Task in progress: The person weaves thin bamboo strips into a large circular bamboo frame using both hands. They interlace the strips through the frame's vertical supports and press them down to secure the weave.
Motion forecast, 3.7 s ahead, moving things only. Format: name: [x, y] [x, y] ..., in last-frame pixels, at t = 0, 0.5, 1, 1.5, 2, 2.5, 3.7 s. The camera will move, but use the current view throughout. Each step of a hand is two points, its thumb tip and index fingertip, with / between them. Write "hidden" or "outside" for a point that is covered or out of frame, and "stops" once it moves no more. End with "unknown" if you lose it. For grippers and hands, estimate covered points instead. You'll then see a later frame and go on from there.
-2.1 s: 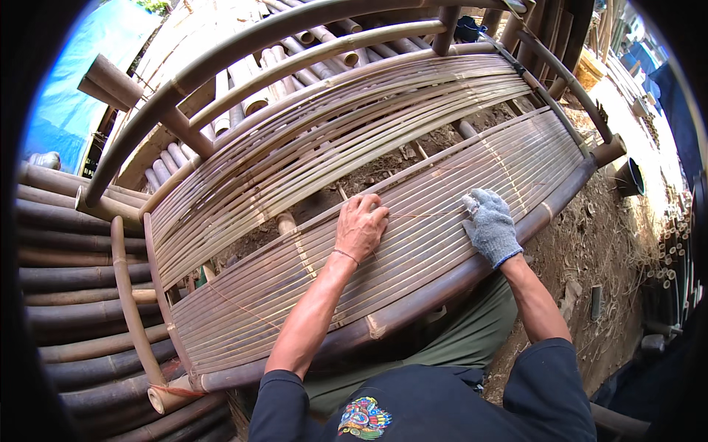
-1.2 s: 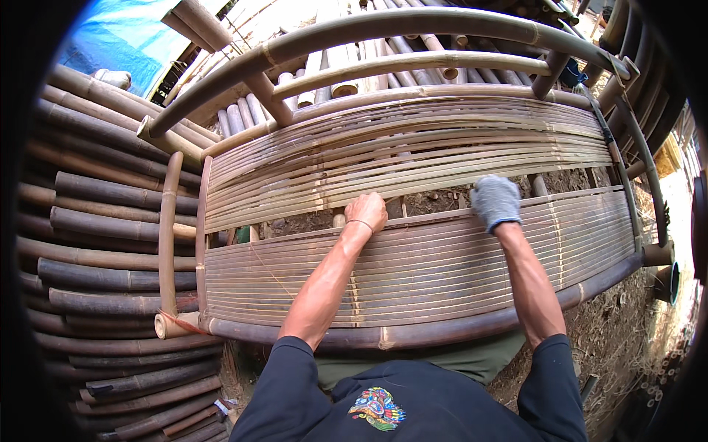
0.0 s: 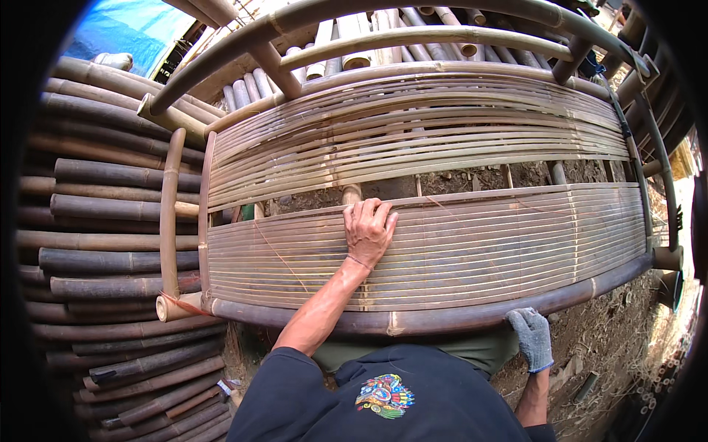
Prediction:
thin reddish binding strip: [470, 243] [444, 256] [433, 219] [437, 199] [424, 232] hidden hidden
thin reddish binding strip: hidden hidden hidden hidden hidden [470, 269] [509, 318]
long bamboo slat: [418, 200] [422, 200] [425, 199] [420, 201] [423, 201] [436, 197] [447, 202]
left hand: [394, 216]/[390, 205] [457, 325]/[454, 319] [416, 195]/[410, 206] [415, 200]/[408, 210] [418, 204]/[411, 213] [483, 205]/[487, 188] [522, 214]/[522, 209]
right hand: [515, 317]/[511, 317] [501, 337]/[505, 327] [439, 219]/[462, 210] [495, 201]/[483, 215] [435, 286]/[430, 277] [509, 302]/[506, 294] [605, 260]/[609, 254]

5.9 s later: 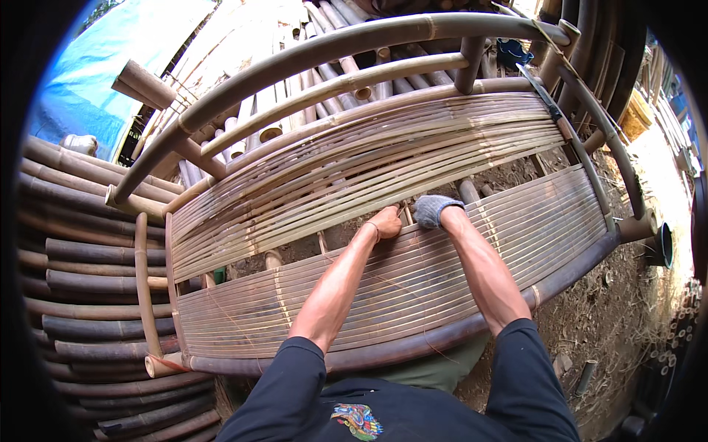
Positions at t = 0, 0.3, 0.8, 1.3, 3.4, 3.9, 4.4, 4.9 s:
thin reddish binding strip: [400, 238] [393, 228] [479, 263] [414, 247] [438, 354] [438, 354] hidden hidden
thin reddish binding strip: hidden hidden hidden hidden hidden hidden [591, 209] [522, 183]
long bamboo slat: [327, 254] [327, 254] [317, 258] [320, 260] [324, 246] [304, 250] [349, 244] [349, 244]
left hand: [398, 223]/[397, 223] [392, 221]/[386, 223] [388, 218]/[382, 230] [396, 231]/[391, 245] [419, 248]/[411, 237] [393, 238]/[385, 235] [542, 187]/[542, 173] [513, 178]/[503, 189]
right hand: [419, 219]/[418, 216] [411, 214]/[412, 205] [553, 309]/[540, 312] [447, 254]/[460, 233] [581, 351]/[588, 354] [581, 230]/[590, 225] [630, 238]/[633, 230] [535, 163]/[534, 167]

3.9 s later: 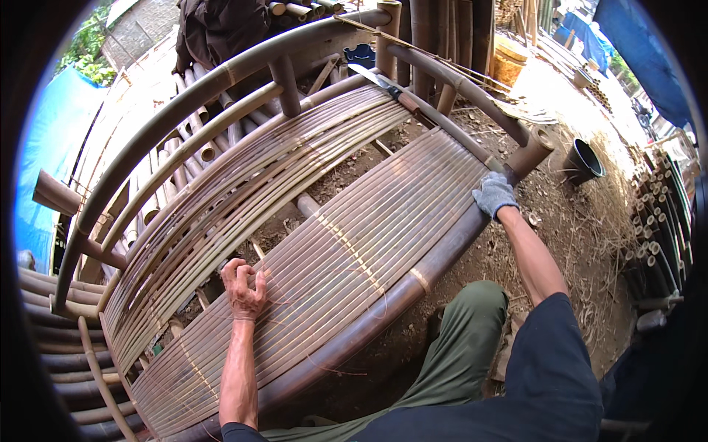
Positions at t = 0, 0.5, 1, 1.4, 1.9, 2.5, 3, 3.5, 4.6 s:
thin reddish binding strip: hidden [451, 162] [388, 173] [385, 170] [380, 155] [438, 176] [400, 135] [412, 175] hidden
long bamboo slat: [208, 309] [249, 293] stops
left hand: [260, 275]/[252, 274] [394, 167]/[390, 153] [371, 171]/[367, 186] [370, 170]/[364, 167] [378, 153]/[376, 159] [510, 218]/[505, 214] [379, 166]/[374, 173] [378, 167]/[375, 177] [366, 407]/[363, 397]
right hand: [471, 189]/[481, 180] [508, 166]/[506, 156] [397, 147]/[399, 152] [383, 174]/[384, 175] [387, 153]/[384, 149] [446, 156]/[438, 181] [414, 98]/[418, 118] [440, 184]/[438, 183] [455, 203]/[450, 209]

